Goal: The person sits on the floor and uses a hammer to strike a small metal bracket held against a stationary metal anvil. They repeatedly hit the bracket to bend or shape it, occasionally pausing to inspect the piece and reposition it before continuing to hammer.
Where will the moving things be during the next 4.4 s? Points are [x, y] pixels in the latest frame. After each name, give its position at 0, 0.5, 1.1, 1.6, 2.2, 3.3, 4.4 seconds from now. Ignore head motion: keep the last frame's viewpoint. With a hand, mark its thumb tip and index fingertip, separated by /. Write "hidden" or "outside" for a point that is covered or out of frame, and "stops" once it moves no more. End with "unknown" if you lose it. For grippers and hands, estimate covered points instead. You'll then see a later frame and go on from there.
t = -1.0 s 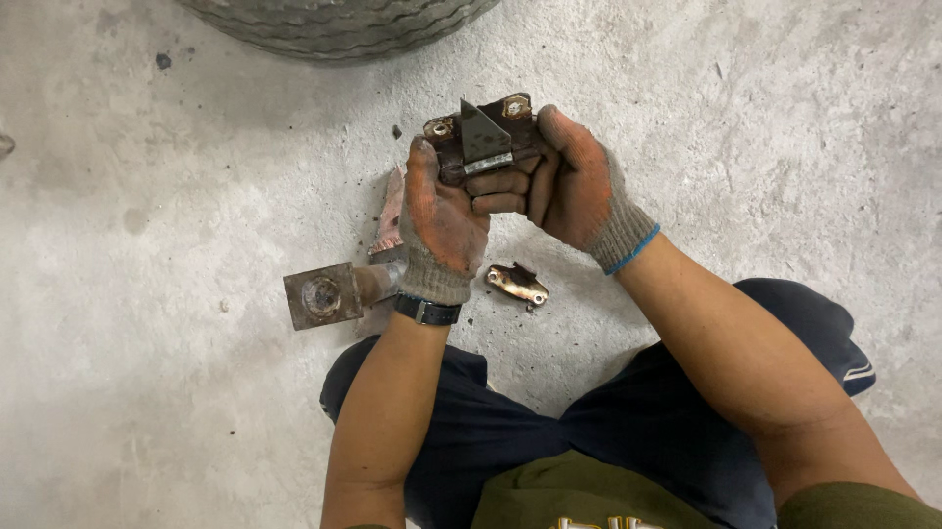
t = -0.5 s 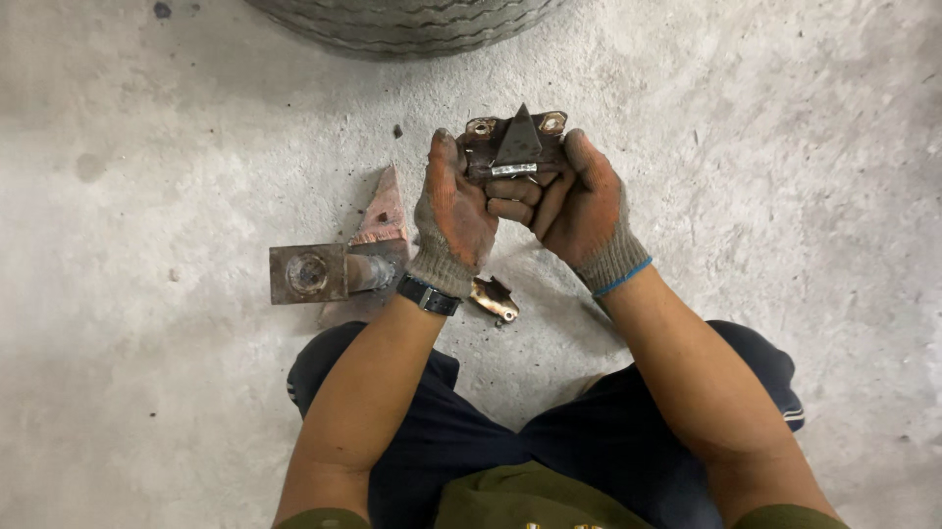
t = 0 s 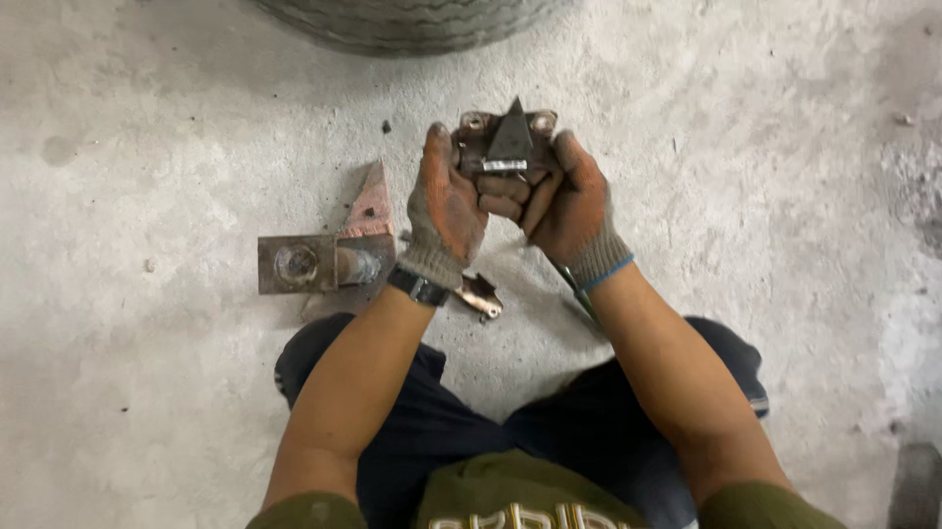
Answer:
dark metal bracket with triangular plate: [506, 144] [461, 192] [503, 152] [517, 147] [517, 148] [515, 146] [532, 174]
left hand: [431, 143]/[489, 143] [402, 189]/[454, 181] [431, 144]/[491, 145] [452, 135]/[512, 140] [446, 139]/[500, 137] [444, 135]/[499, 127] [466, 161]/[512, 130]
right hand: [569, 132]/[504, 134] [517, 172]/[461, 185] [565, 144]/[501, 146] [587, 136]/[516, 145] [580, 144]/[522, 146] [564, 158]/[511, 168] [566, 175]/[531, 177]

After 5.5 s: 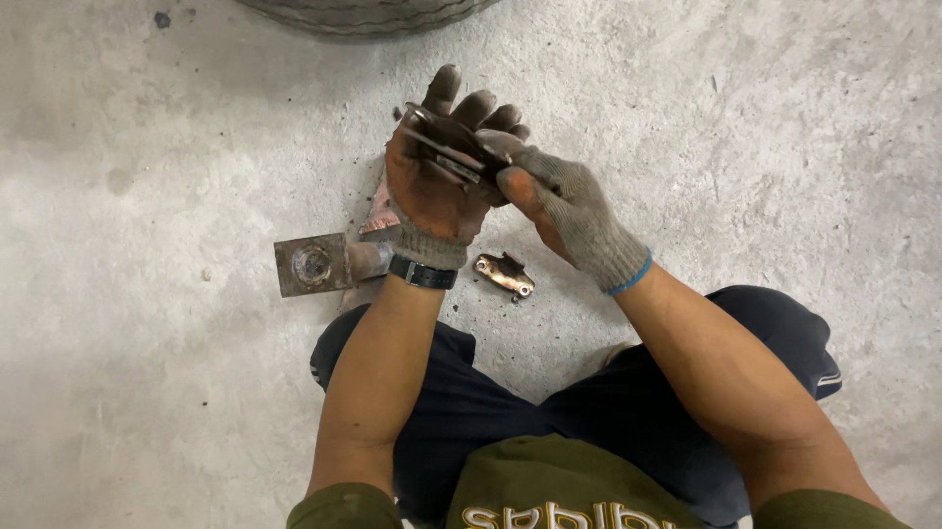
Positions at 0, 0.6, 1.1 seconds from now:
dark metal bracket with triangular plate: [455, 148] [449, 168] [451, 168]
left hand: [404, 111]/[449, 77] [417, 122]/[464, 109] [412, 124]/[459, 108]
right hand: [507, 174]/[486, 153] [488, 213]/[472, 172] [492, 209]/[477, 166]

